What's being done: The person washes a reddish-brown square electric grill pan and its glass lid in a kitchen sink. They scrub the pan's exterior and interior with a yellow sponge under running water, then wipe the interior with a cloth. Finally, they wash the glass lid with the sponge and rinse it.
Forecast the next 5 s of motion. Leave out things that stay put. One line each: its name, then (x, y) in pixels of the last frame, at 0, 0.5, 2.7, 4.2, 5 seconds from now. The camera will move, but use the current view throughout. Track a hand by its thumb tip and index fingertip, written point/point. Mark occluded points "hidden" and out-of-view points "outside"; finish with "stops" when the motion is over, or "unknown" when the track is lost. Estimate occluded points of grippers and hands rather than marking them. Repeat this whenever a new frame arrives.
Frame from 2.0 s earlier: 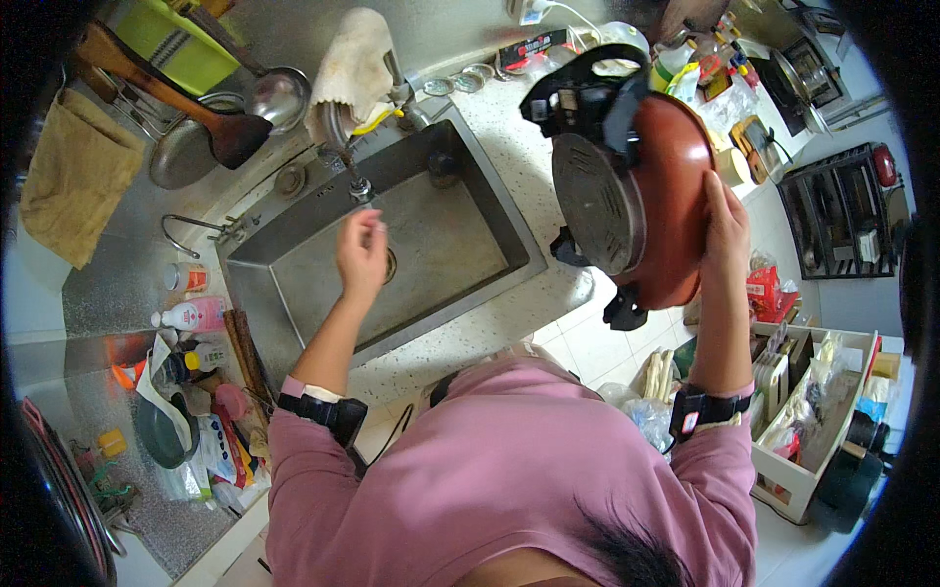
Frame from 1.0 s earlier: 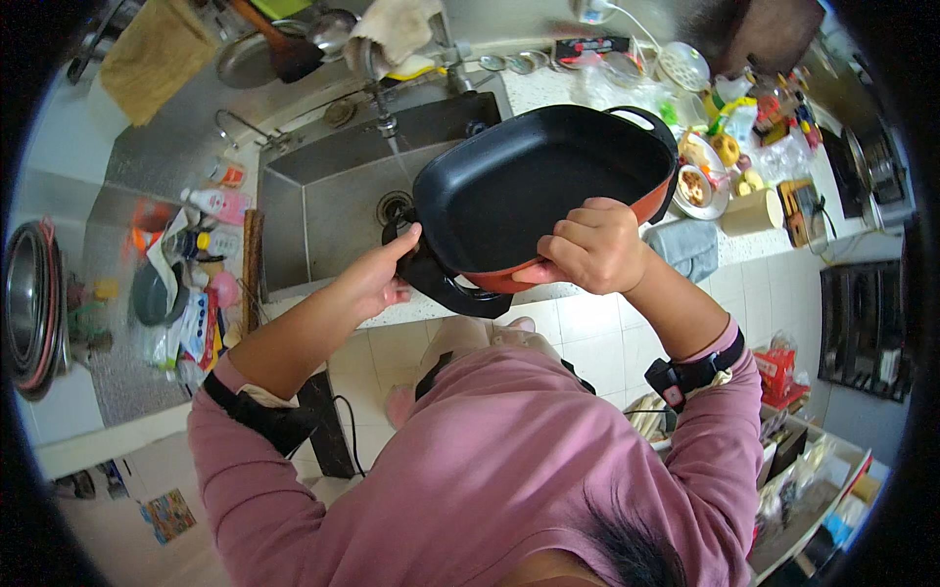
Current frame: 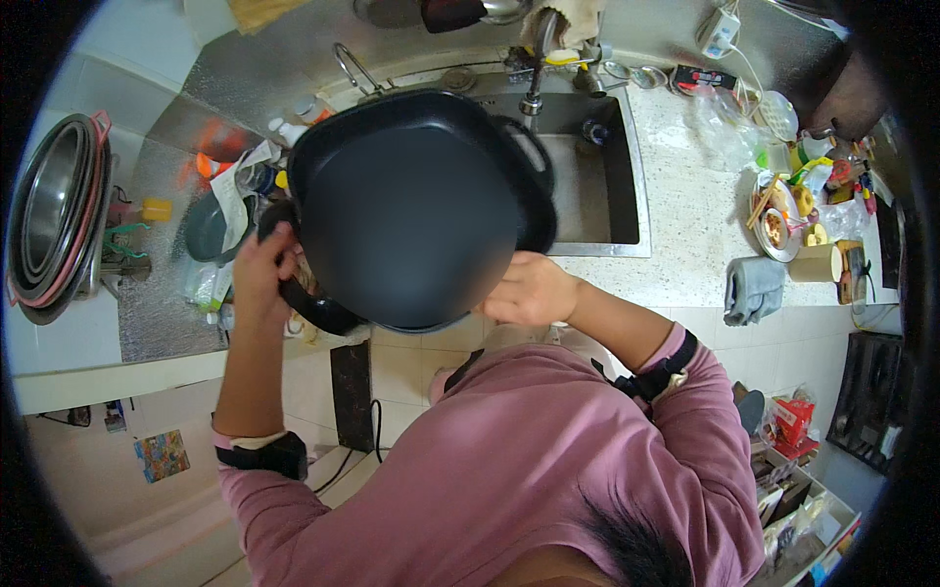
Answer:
reddish-brown square electric grill pan: (414, 210) (338, 177) (430, 174) (696, 315) (632, 235)
left hand: (286, 225)/(288, 231) (221, 185)/(224, 189) (293, 217)/(286, 198) (650, 224)/(643, 208) (548, 226)/(532, 222)
right hand: (493, 304)/(486, 298) (611, 101)/(616, 120) (569, 174)/(587, 159) (792, 352)/(790, 340) (705, 163)/(704, 164)

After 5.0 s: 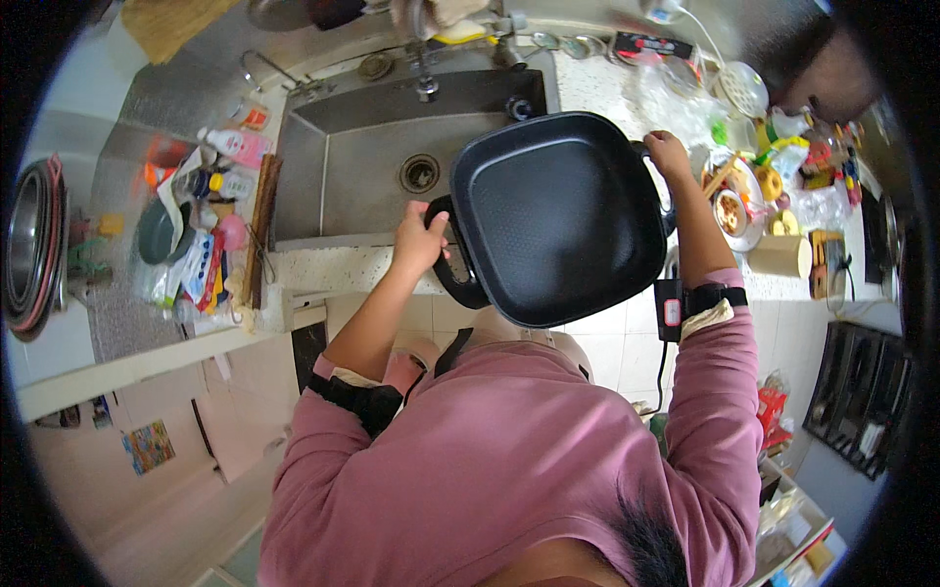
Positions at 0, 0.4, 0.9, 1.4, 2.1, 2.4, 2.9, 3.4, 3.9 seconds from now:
reddish-brown square electric grill pan: (558, 217) (581, 224) (593, 211) (593, 217) (570, 223) (574, 236) stops
crumpled pale yellow wiping cloth: (242, 314) (242, 314) (242, 314) (242, 314) (224, 279) (279, 272) (417, 312) (440, 318) (439, 353)
left hand: (446, 214)/(432, 210) (484, 283)/(474, 283) (516, 290)/(510, 295) (309, 289)/(319, 288) (230, 290)/(228, 283) (276, 292)/(282, 275) (416, 301)/(420, 273) (434, 297)/(440, 282) (403, 330)/(420, 300)
right hand: (645, 137)/(647, 139) (614, 96)/(616, 97) (589, 88)/(589, 67) (642, 261)/(648, 205) (476, 272)/(477, 225) (351, 277)/(352, 242) (439, 306)/(446, 281) (464, 311)/(461, 296) (474, 335)/(451, 327)

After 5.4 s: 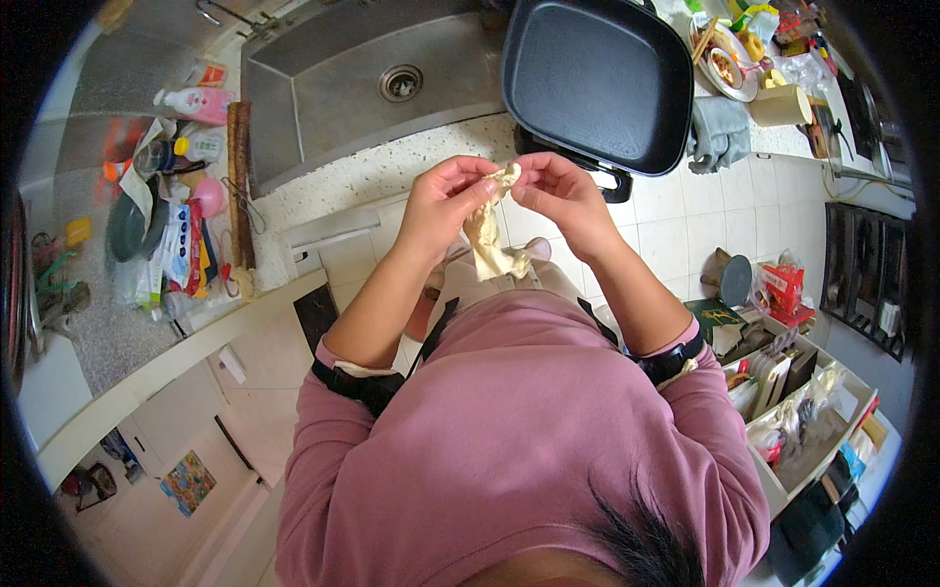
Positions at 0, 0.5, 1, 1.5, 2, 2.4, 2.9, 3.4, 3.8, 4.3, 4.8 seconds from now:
reddish-brown square electric grill pan: (596, 85) (596, 85) (595, 79) (612, 34) (630, 24) (639, 14) (626, 6) (634, 2) (635, 3) (624, 4) (631, 7)
crumpled pale yellow wiping cloth: (492, 223) (488, 238) (466, 255) (559, 186) (658, 14) hidden hidden hidden (665, 34) (657, 37) (666, 36)
left hand: (492, 183)/(494, 172) (479, 212)/(478, 201) (452, 229)/(453, 225) (517, 149)/(512, 137) (580, 24)/(589, 14) outside/(623, 0) (616, 1)/(617, 8) (614, 12)/(625, 14) (613, 14)/(620, 10) (626, 31)/(621, 20) (630, 35)/(638, 31)
right hand: (517, 188)/(514, 168) (552, 218)/(554, 184) (586, 183)/(597, 170) (663, 20)/(683, 26) outside outside outside outside outside outside outside

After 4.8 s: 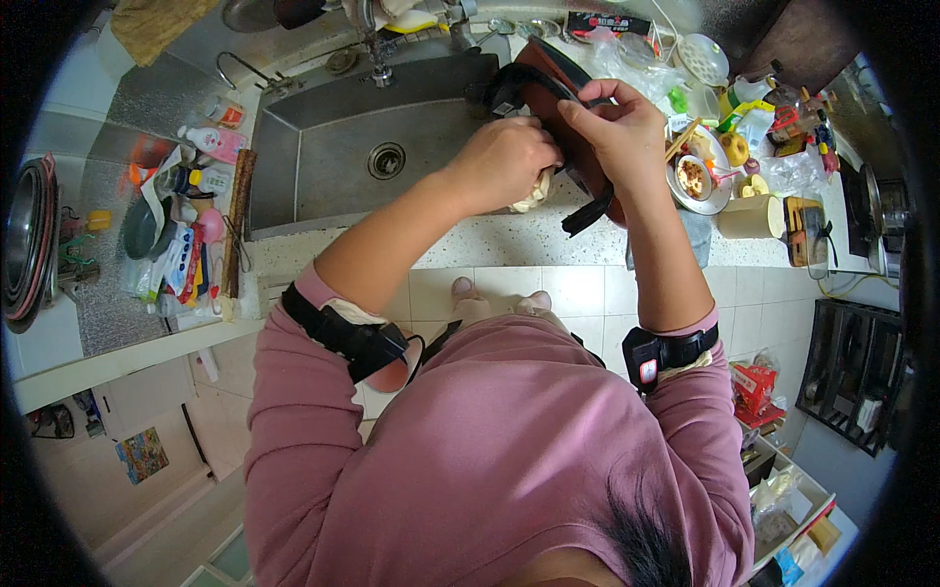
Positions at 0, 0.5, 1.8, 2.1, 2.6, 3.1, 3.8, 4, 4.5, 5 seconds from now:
crumpled pale yellow wiping cloth: (535, 191) (548, 197) (540, 158) hidden hidden hidden (485, 164) (526, 159) (465, 137) (485, 158)
left hand: (543, 167)/(554, 161) (545, 162)/(551, 159) (518, 180)/(525, 174) (517, 181)/(514, 177) (520, 160)/(518, 156) (522, 135)/(519, 132) (484, 146)/(480, 131) (508, 172)/(518, 161) (517, 177)/(521, 167) (515, 169)/(520, 158)
right hand: (561, 105)/(579, 99) (559, 109)/(578, 105) (555, 116)/(567, 105) (553, 119)/(565, 109) (551, 113)/(566, 106) (544, 114)/(563, 111) (561, 112)/(567, 92) (565, 108)/(572, 88) (562, 113)/(567, 93) (559, 113)/(566, 93)

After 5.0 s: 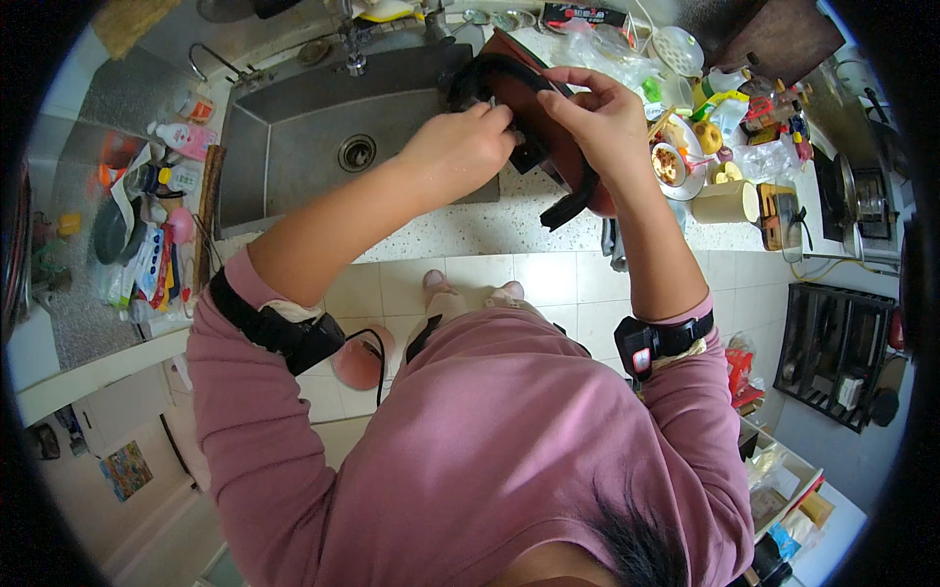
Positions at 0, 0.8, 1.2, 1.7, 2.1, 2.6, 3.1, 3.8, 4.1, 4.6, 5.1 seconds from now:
reddish-brown square electric grill pan: (540, 122) (541, 121) (575, 124) (582, 130) (548, 115) (542, 122) (547, 121) (551, 122) (555, 131) stops
crumpled pale yellow wiping cloth: (463, 143) (494, 177) (483, 186) (476, 187) (478, 175) (474, 138) (494, 159) (466, 161) (454, 162) (433, 164) (407, 193)
left hand: (494, 154)/(499, 143) (494, 153)/(501, 148) (483, 159)/(492, 159) (481, 174)/(494, 168) (477, 164)/(496, 151) (452, 125)/(465, 112) (486, 131)/(491, 126) (505, 172)/(516, 163) (499, 169)/(513, 160) (417, 164)/(413, 151) (381, 180)/(382, 171)
right hand: (541, 97)/(547, 78) (530, 96)/(538, 83) (516, 107)/(527, 89) (505, 115)/(514, 94) (515, 108)/(525, 89) (548, 97)/(554, 82) (553, 94)/(556, 78) (543, 111)/(548, 93) (534, 116)/(540, 97) (543, 111)/(547, 94) (559, 112)/(562, 94)

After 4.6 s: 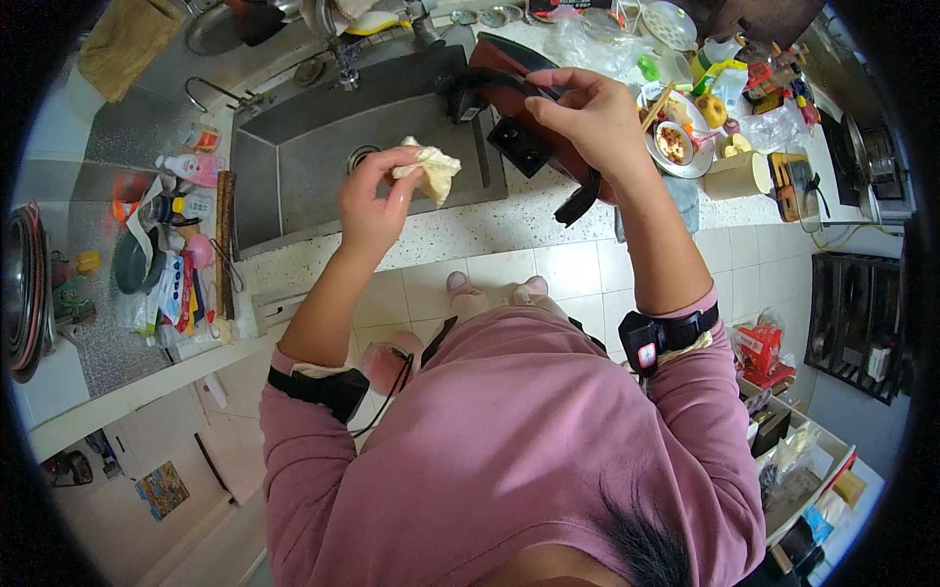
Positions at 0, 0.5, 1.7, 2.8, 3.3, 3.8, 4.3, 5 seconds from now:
reddish-brown square electric grill pan: (538, 125) (543, 122) (553, 113) (539, 112) (526, 108) (534, 118) stops
crumpled pale yellow wiping cloth: (430, 169) (413, 200) (478, 134) (506, 175) (549, 176) (468, 103) (497, 81) (442, 142)
left hand: (415, 171)/(410, 159) (386, 190)/(386, 180) (469, 128)/(469, 113) (505, 174)/(501, 169) (541, 165)/(538, 153) (453, 111)/(466, 94) (491, 104)/(496, 85) (431, 145)/(438, 133)
right hand: (530, 104)/(534, 86) (546, 102)/(548, 83) (568, 92)/(567, 65) (572, 100)/(561, 65) (546, 100)/(542, 67) stops

